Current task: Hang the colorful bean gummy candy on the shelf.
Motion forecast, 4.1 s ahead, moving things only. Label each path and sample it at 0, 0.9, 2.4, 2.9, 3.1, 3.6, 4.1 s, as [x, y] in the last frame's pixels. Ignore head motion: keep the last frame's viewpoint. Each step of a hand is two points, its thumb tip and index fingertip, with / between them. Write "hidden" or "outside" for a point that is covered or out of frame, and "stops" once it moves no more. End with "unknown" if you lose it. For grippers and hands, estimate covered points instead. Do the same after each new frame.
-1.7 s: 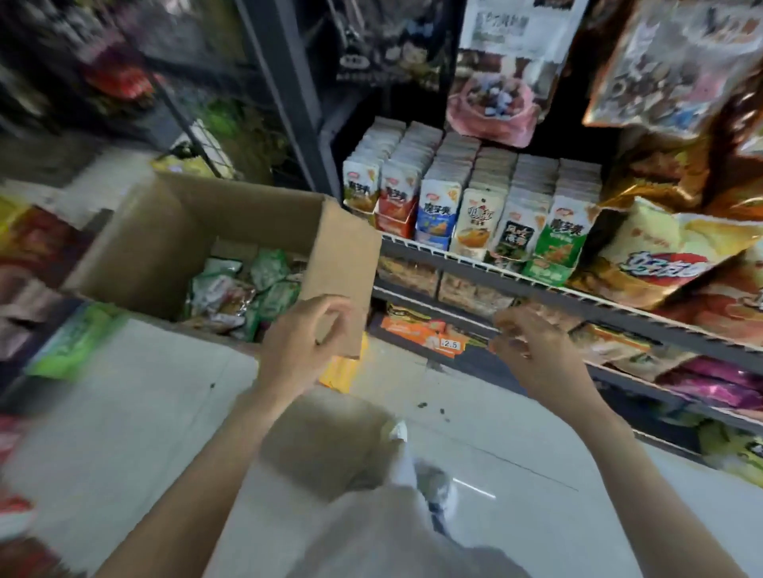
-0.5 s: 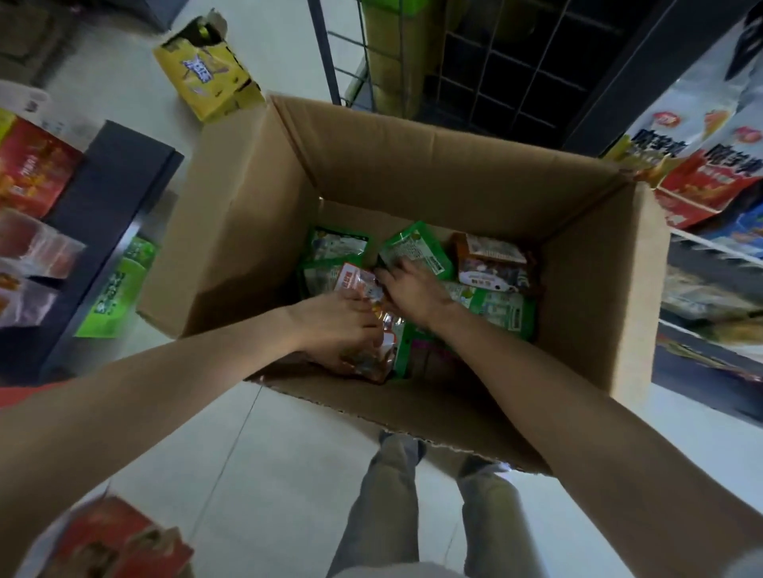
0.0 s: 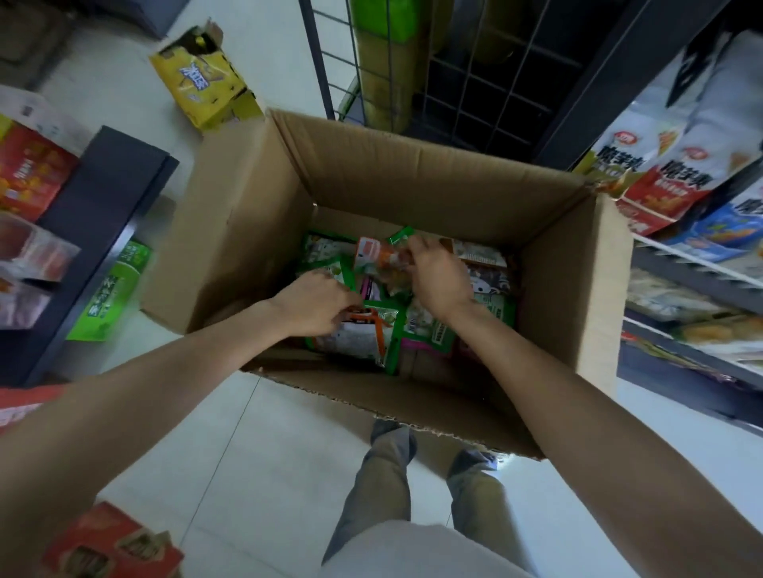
orange-edged color bean candy bag: [387, 262] outside hidden hidden hidden hidden hidden
left hand: [351, 311]/[357, 304] outside unknown
right hand: [418, 263]/[411, 241] outside unknown

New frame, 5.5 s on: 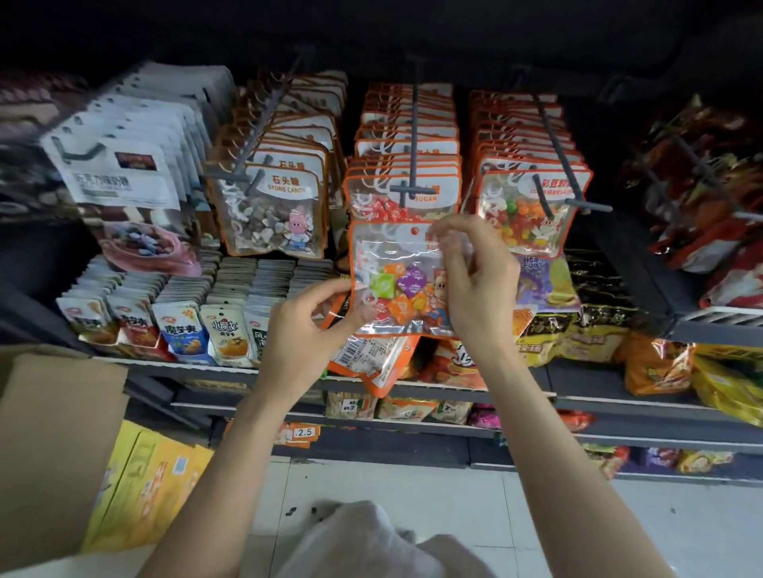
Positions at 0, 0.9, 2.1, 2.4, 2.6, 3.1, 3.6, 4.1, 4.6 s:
orange-edged Swiss sugar candy bag: [405, 278] [394, 243] [389, 227] [392, 228] [395, 229] [399, 218] [399, 218] hidden hidden
orange-edged Swiss sugar candy bag: [372, 354] [359, 312] [308, 340] [316, 323] [323, 318] [345, 303] [399, 297] [407, 257] [401, 241]
left hand: [373, 308]/[365, 282] [352, 264]/[349, 249] [301, 301]/[305, 292] [300, 290]/[304, 279] [313, 290]/[317, 271] [320, 279]/[315, 254] [361, 282]/[342, 227] [388, 257]/[373, 214] [389, 236]/[375, 190]
right hand: [452, 235]/[436, 229] [423, 210]/[419, 199] [418, 212]/[417, 199] [420, 227]/[419, 198] [423, 229]/[419, 199] [416, 310]/[405, 266] [425, 278]/[434, 273] [432, 205]/[442, 205] [433, 193]/[436, 188]

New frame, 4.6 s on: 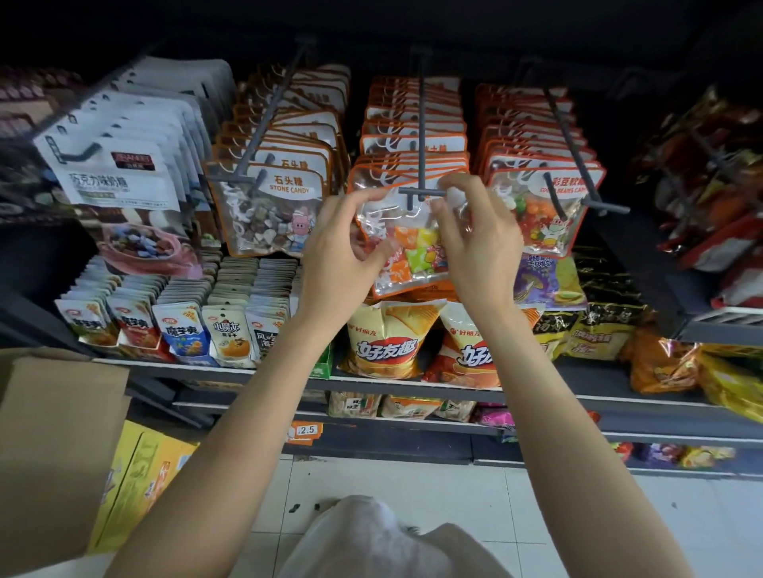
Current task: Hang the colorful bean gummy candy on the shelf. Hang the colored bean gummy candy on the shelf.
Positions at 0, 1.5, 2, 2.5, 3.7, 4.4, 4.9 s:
orange-edged stone candy bag: hidden hidden outside hidden outside [100, 458] [267, 412]
orange-edged stone candy bag: hidden hidden hidden hidden outside [47, 469] [240, 334]
left hand: [395, 237]/[382, 189] [119, 417]/[132, 397] outside outside outside [36, 459]/[55, 438] [248, 374]/[238, 346]
right hand: [441, 193]/[444, 187] [243, 387]/[237, 359] outside outside/[3, 418] outside [138, 484]/[137, 490] [280, 397]/[302, 327]

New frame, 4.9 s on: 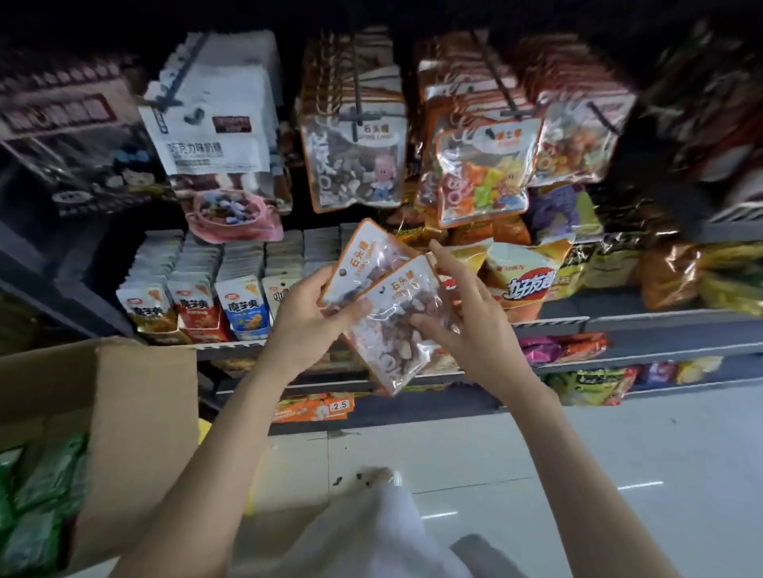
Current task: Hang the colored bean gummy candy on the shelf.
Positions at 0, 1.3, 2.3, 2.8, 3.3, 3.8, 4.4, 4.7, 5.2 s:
orange-edged stone candy bag: [403, 324] [360, 166] [358, 156] hidden hidden hidden hidden hidden hidden
orange-edged stone candy bag: [364, 265] [315, 245] [333, 246] [348, 183] [353, 170] [356, 171] [360, 177] stops
left hand: [372, 300]/[366, 273] [308, 203]/[303, 210] [327, 209]/[326, 189] [354, 126]/[332, 139] [342, 116]/[323, 113] [340, 140]/[305, 104] [287, 152]/[283, 135] [195, 241]/[207, 233] [7, 471]/[10, 455]
right hand: [411, 311]/[426, 245] [376, 153]/[380, 121] [374, 196]/[386, 156] [402, 167]/[398, 183] [364, 167]/[389, 132] [370, 181]/[388, 132] [363, 186]/[365, 170] [294, 248]/[295, 240] [145, 435]/[129, 421]

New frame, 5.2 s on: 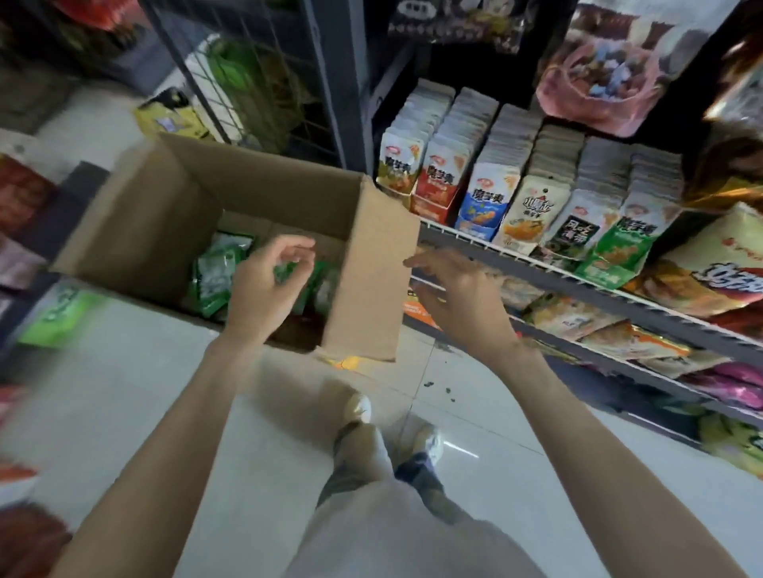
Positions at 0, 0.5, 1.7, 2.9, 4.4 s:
green-edged watermelon bubble gum bag: hidden [247, 255] [276, 252] [502, 329] outside
green-edged colorful gumball bag: hidden hidden hidden [491, 241] outside
green-edged candy bag: hidden hidden [224, 289] [440, 225] outside
left hand: [312, 259]/[315, 247] [218, 276]/[227, 258] [227, 291]/[254, 269] [470, 213]/[458, 195] outside
right hand: [417, 283]/[407, 264] [264, 261]/[251, 248] [296, 274]/[286, 264] [533, 272]/[520, 266] outside

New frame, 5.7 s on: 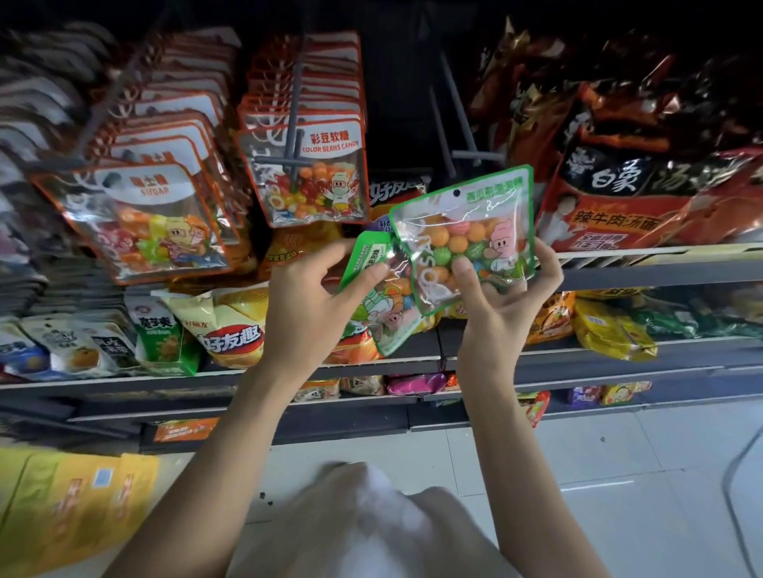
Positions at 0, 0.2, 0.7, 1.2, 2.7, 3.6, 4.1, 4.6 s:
green-edged watermelon bubble gum bag: [465, 238] [464, 223] [458, 221] [433, 146] [425, 111] stops
green-edged colorful gumball bag: [393, 304] [395, 291] [390, 287] [354, 274] [447, 236] [445, 223] [434, 169] [427, 153]
green-edged candy bag: [367, 268] [364, 255] [362, 252] [313, 264] [361, 271] [371, 257] [335, 245] [366, 257]
left hand: [384, 259]/[378, 240] [382, 244]/[376, 221] [380, 240]/[371, 218] [331, 247]/[320, 249] [377, 238]/[378, 230] [399, 234]/[391, 219] [348, 214]/[332, 208] [358, 231]/[351, 220]
right hand: [459, 261]/[524, 240] [457, 245]/[526, 222] [451, 244]/[515, 223] [427, 176]/[484, 170] [473, 179]/[478, 174] [469, 172]/[469, 163] [459, 126]/[466, 124] [395, 263]/[415, 220]

